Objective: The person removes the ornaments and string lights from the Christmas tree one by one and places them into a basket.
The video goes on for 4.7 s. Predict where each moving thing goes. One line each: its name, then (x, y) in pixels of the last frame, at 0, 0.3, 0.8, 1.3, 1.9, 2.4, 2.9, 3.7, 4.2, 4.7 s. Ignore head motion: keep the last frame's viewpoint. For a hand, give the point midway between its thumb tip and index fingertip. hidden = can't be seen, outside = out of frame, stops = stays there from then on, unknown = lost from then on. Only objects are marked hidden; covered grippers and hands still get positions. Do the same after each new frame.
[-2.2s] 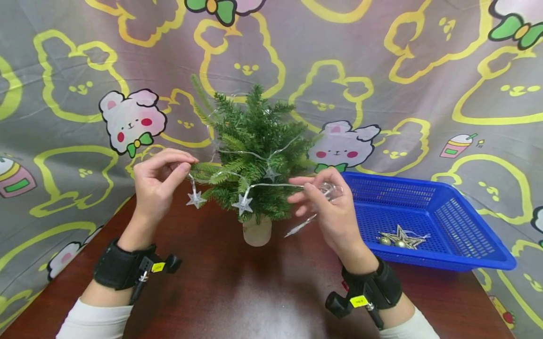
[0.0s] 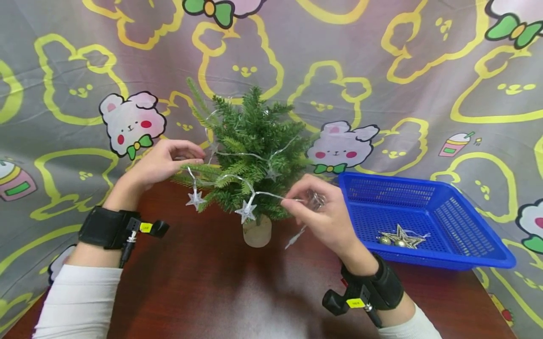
star string lights: (270, 194) (271, 193) (276, 186) (291, 186) (295, 177) (301, 184) (305, 192) (307, 196) (307, 199) (302, 196)
left hand: (202, 160) (188, 176) (187, 190) (194, 209) (205, 224) (221, 230) (235, 234) (190, 179) (181, 142) (200, 163)
right hand: (285, 202) (286, 200) (295, 189) (303, 176) (316, 173) (323, 179) (333, 168) (338, 183) (334, 195) (319, 200)

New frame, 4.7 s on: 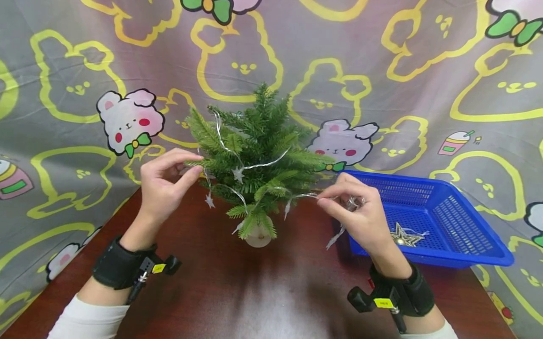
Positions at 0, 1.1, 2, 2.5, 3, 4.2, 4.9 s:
star string lights: (304, 195) (308, 182) (329, 163) (335, 174) (327, 200) (286, 223) (279, 214)
left hand: (200, 162) (229, 177) (241, 180) (244, 180) (246, 181) (170, 144) (187, 155)
right hand: (321, 199) (339, 168) (330, 159) (324, 172) (311, 205) (291, 232) (285, 225)

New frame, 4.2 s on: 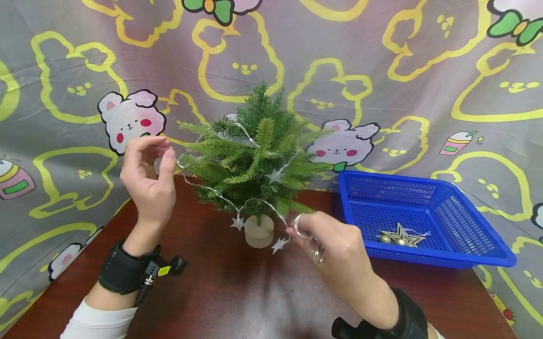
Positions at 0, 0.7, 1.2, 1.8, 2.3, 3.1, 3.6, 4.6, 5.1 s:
star string lights: (287, 223) (279, 214) (284, 207) (288, 200) (287, 204) (285, 205) (285, 207) (280, 224) (286, 223)
left hand: (171, 144) (188, 156) (192, 163) (202, 174) (209, 179) (211, 180) (215, 185) (232, 191) (233, 191)
right hand: (291, 233) (286, 225) (294, 214) (303, 206) (303, 199) (310, 201) (290, 209) (283, 212) (280, 229)

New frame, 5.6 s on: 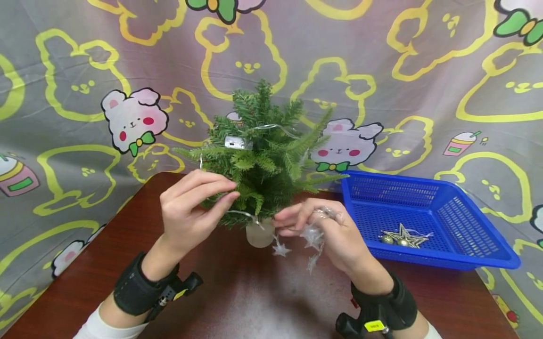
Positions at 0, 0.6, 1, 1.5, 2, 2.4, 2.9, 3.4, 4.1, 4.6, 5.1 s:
star string lights: (278, 234) (282, 235) (279, 226) (275, 225) (272, 222) (275, 219) (282, 213) (288, 210) (292, 208) (296, 209) (293, 205)
left hand: (237, 191) (248, 194) (234, 186) (172, 148) (178, 150) (189, 160) (191, 168) (193, 175) (204, 192) (215, 201) (223, 207)
right hand: (301, 222) (285, 225) (272, 234) (272, 231) (271, 227) (275, 223) (295, 219) (311, 216) (324, 198) (316, 192) (288, 203)

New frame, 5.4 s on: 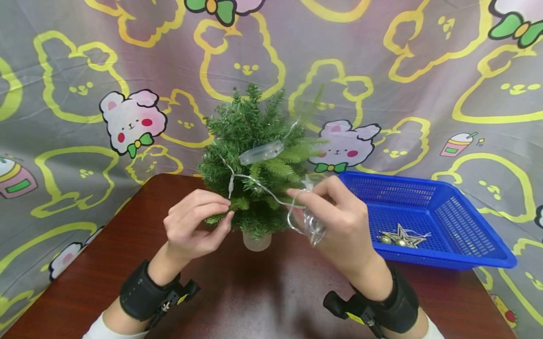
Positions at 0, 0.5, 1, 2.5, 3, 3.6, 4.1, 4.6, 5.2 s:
star string lights: (287, 203) (286, 200) (283, 199) (292, 176) (296, 173) (294, 186) (296, 187) (306, 191) (294, 178)
left hand: (229, 212) (234, 213) (192, 185) (201, 184) (201, 191) (205, 199) (209, 202) (214, 209) (217, 211)
right hand: (289, 200) (292, 197) (287, 199) (313, 193) (326, 189) (309, 164) (300, 168) (302, 158) (280, 186)

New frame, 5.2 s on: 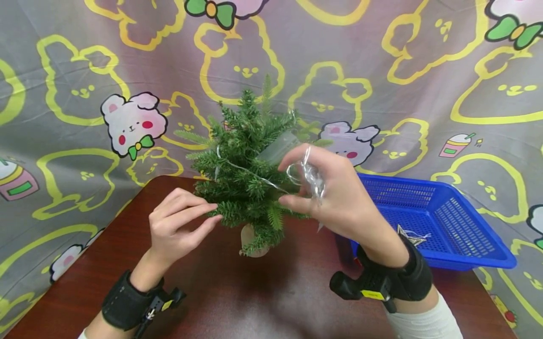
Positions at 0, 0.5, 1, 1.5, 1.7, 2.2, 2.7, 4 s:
star string lights: (294, 179) (287, 185) (289, 178) (290, 172) (290, 170) (289, 169) (290, 169) (297, 166)
left hand: (217, 212) (218, 212) (219, 216) (196, 201) (176, 176) (201, 171) (207, 181) (213, 198)
right hand: (280, 187) (285, 188) (284, 183) (283, 172) (285, 170) (281, 168) (284, 168) (303, 163)

